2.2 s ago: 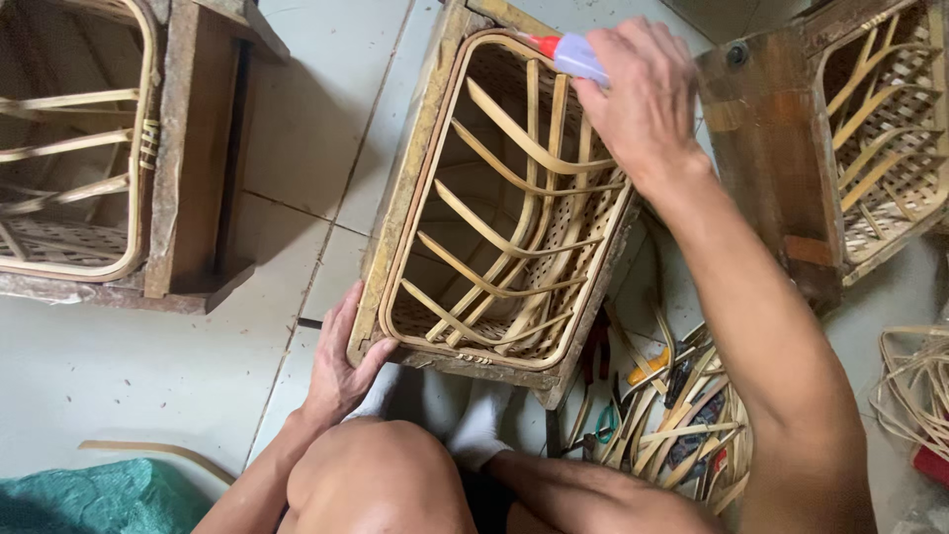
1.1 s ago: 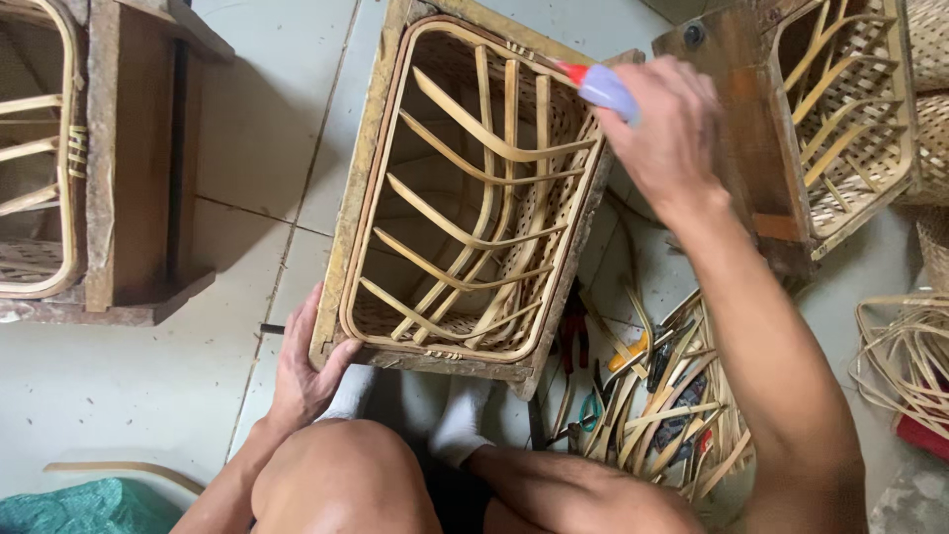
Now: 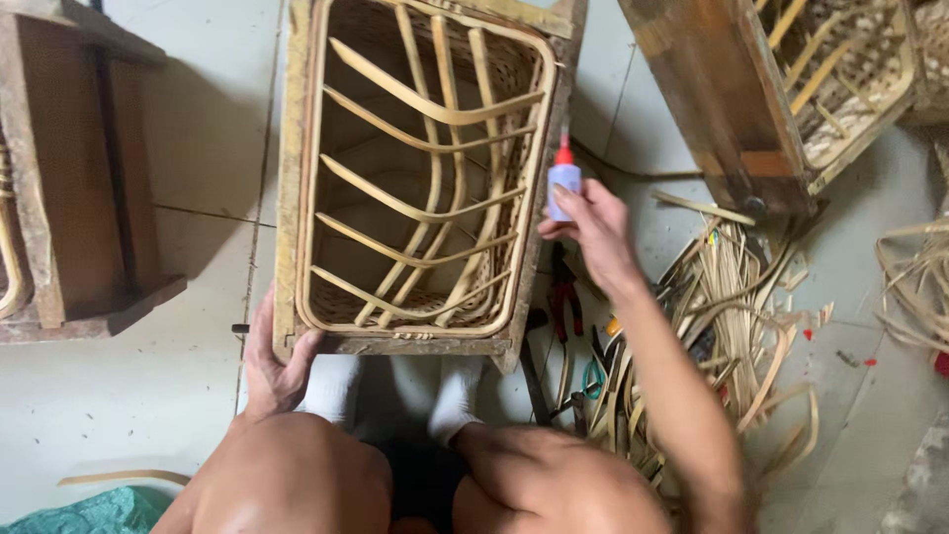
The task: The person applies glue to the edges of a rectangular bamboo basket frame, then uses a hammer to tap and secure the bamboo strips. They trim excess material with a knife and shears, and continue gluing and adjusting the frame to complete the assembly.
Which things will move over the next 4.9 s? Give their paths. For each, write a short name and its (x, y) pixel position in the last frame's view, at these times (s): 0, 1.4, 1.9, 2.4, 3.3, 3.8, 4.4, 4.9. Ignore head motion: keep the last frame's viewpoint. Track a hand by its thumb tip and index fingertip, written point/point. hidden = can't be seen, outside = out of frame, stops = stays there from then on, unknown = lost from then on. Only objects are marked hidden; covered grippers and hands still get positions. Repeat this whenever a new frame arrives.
small glue bottle with red nozzle: (564, 185) (541, 295) (534, 314) (542, 357) (555, 343) (542, 360) (525, 373) (486, 375)
yellowish wooden mold with bamboo basket: (427, 171) (422, 199) (426, 205) (423, 219) (429, 236) (429, 237) (431, 231) (431, 225)
left hand: (317, 331)/(279, 283) (318, 333)/(283, 287) (322, 335)/(289, 291) (324, 332)/(287, 284) (342, 337)/(295, 273) (344, 336)/(295, 274) (340, 335)/(291, 273) (334, 336)/(281, 276)
right hand: (560, 189)/(553, 187) (546, 302)/(536, 301) (537, 316)/(529, 323) (533, 370)/(536, 356) (565, 350)/(562, 326) (545, 370)/(549, 344) (527, 384)/(532, 359) (487, 391)/(491, 360)

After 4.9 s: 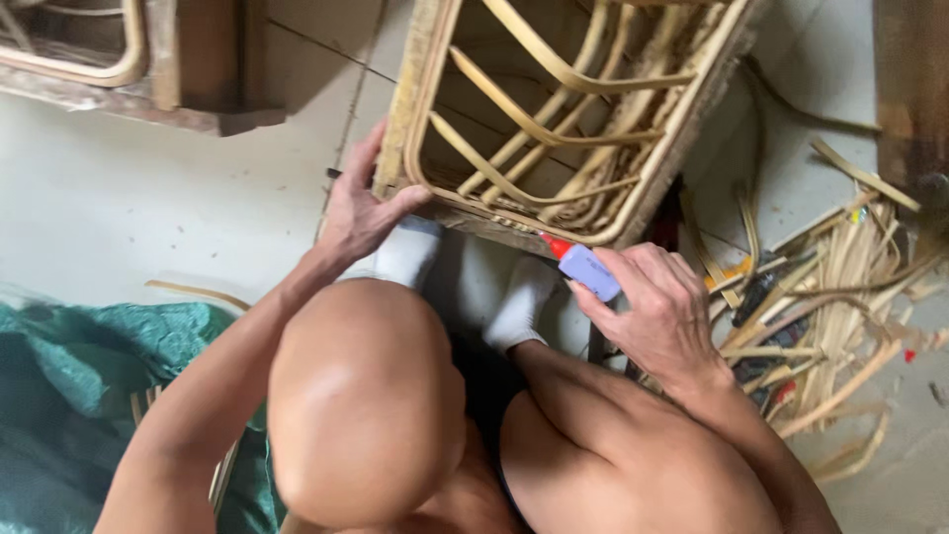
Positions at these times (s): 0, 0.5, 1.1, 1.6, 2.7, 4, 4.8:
small glue bottle with red nozzle: (586, 268) (519, 241) (388, 210) (428, 120) outside hidden (832, 160)
yellowish wooden mold with bamboo basket: (564, 96) (576, 89) (584, 62) (596, 58) (592, 49) (565, 52) (570, 52)
left hand: (429, 194)/(389, 116) (411, 177)/(389, 121) (376, 161)/(384, 127) (391, 165)/(389, 128) (397, 166)/(383, 124) (386, 165)/(380, 126) (333, 180)/(311, 155)
right hand: (579, 287)/(597, 253) (559, 270)/(568, 240) (494, 250)/(502, 218) (541, 166)/(534, 116) outside unknown

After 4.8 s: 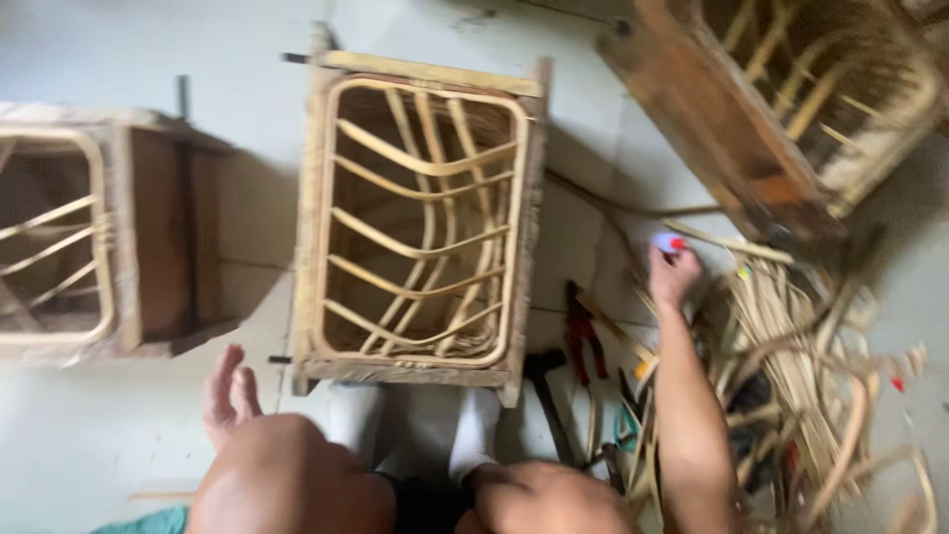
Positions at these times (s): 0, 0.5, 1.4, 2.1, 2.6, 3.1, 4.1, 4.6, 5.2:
small glue bottle with red nozzle: (670, 245) (505, 266) stops
yellowish wooden mold with bamboo basket: (423, 223) (423, 223) (411, 228) (342, 191) (305, 162) (198, 224) (86, 251) (85, 248) (82, 237)
whitish-edged wooden mold with bamboo basket: (67, 234) outside (149, 40) outside stops
left hand: (238, 366)/(226, 348) outside outside (147, 240)/(132, 229) (236, 304)/(281, 303) (61, 344)/(137, 347) (343, 275)/(331, 258) (337, 316)/(324, 257) (339, 291)/(324, 268)
right hand: (655, 238)/(671, 232) (546, 319)/(560, 299) (513, 325)/(520, 316) (428, 318)/(440, 289) (458, 122)/(487, 90) (363, 254)/(372, 216) (387, 276)/(377, 269) (390, 270)/(382, 265) (410, 260)/(397, 261)

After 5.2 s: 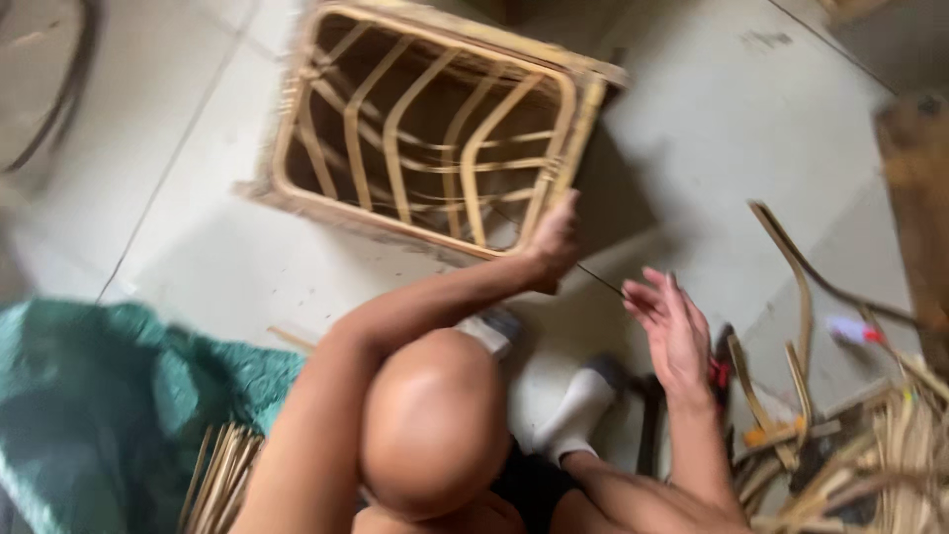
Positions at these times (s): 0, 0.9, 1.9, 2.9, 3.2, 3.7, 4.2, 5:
yellowish wooden mold with bamboo basket: (427, 131) (403, 81) (359, 82) (381, 96) stops
reddish-brown wooden mold with bamboo basket: (919, 215) (919, 215) outside (875, 304) (830, 300) (751, 250) (757, 262) (699, 249)
left hand: (561, 273)/(556, 246) (467, 166)/(467, 152) (491, 209)/(502, 189) (625, 282)/(704, 223) (594, 305)/(654, 244) (541, 299)/(585, 269) (576, 344)/(587, 315) (543, 277)/(550, 243)
right hand: (675, 282)/(647, 275) (710, 334)/(705, 318) outside (659, 340)/(667, 343) (679, 364)/(732, 365) (678, 343)/(743, 323) (726, 349)/(783, 334) (637, 444)/(666, 434)

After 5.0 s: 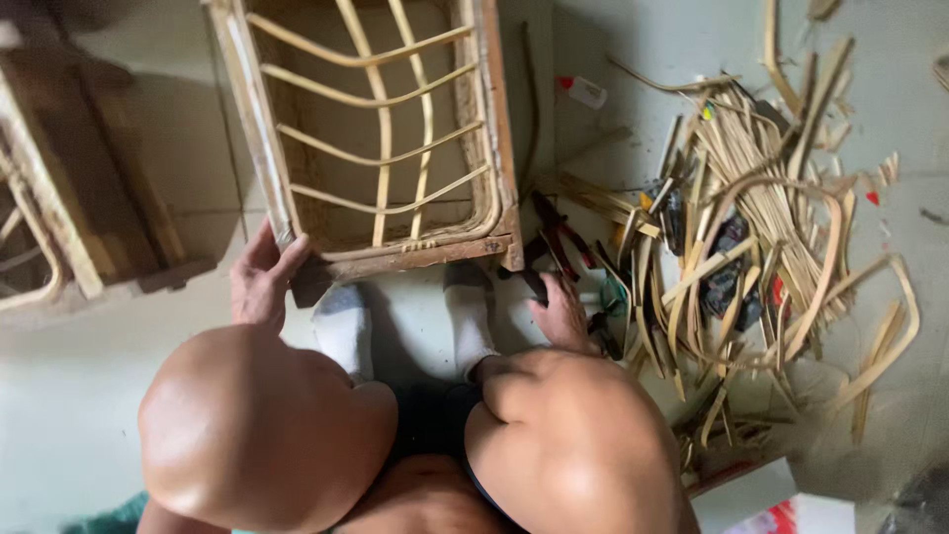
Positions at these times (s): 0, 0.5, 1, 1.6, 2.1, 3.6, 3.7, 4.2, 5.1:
reddish-brown wooden mold with bamboo basket: (378, 119) (401, 130) (396, 119) (399, 103) (396, 93) (393, 84) (400, 89) (408, 94) (423, 127)
dark metal hammer: (531, 279) (600, 272) (528, 143) outside outside (217, 19) (202, 13) (232, 87) (337, 245)
left hand: (304, 242)/(292, 209) (315, 240)/(294, 200) (313, 238)/(292, 200) (310, 197)/(294, 170) (305, 194)/(290, 166) (310, 214)/(291, 180) (313, 215)/(293, 183) (321, 237)/(297, 196) (362, 291)/(317, 233)
right hand: (531, 298)/(545, 273) (585, 295)/(586, 286) (545, 179)/(541, 179) outside/(524, 9) outside (268, 42)/(253, 17) (256, 37)/(237, 9) (273, 116)/(258, 80) (372, 264)/(349, 226)

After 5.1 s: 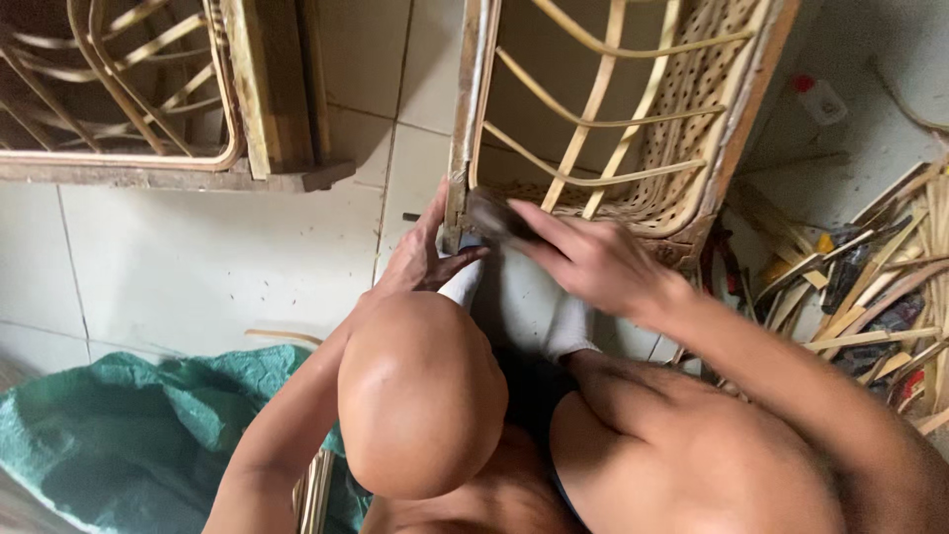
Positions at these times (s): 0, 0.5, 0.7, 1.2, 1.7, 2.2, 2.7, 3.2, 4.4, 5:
small glue bottle with red nozzle: (820, 101) (820, 101) (820, 101) (820, 101) (820, 101) (820, 101) (820, 101) (820, 101) (780, 85) (790, 86)
reddish-brown wooden mold with bamboo basket: (608, 96) (612, 101) (613, 109) (599, 115) (591, 108) (595, 90) (598, 69) (620, 61) (555, 30) (595, 51)
dark metal hammer: (501, 223) (502, 153) (528, 241) (610, 258) (667, 258) (623, 243) (714, 205) (650, 311) (635, 297) (635, 297)
left hand: (485, 258)/(448, 179) (475, 245)/(449, 180) (474, 243)/(451, 179) (482, 248)/(469, 182) (500, 232)/(535, 201) (508, 229)/(521, 177) (511, 233)/(521, 192) (520, 239)/(525, 187) (495, 234)/(505, 193) (503, 235)/(508, 187)
right hand: (527, 249)/(515, 202) (525, 183)/(512, 140) (568, 264)/(560, 224) (641, 292)/(647, 260) (667, 296)/(682, 266) (646, 274)/(652, 245) (710, 244)/(715, 229) (611, 311)/(607, 317) (753, 73)/(791, 67) (666, 259)/(699, 243)

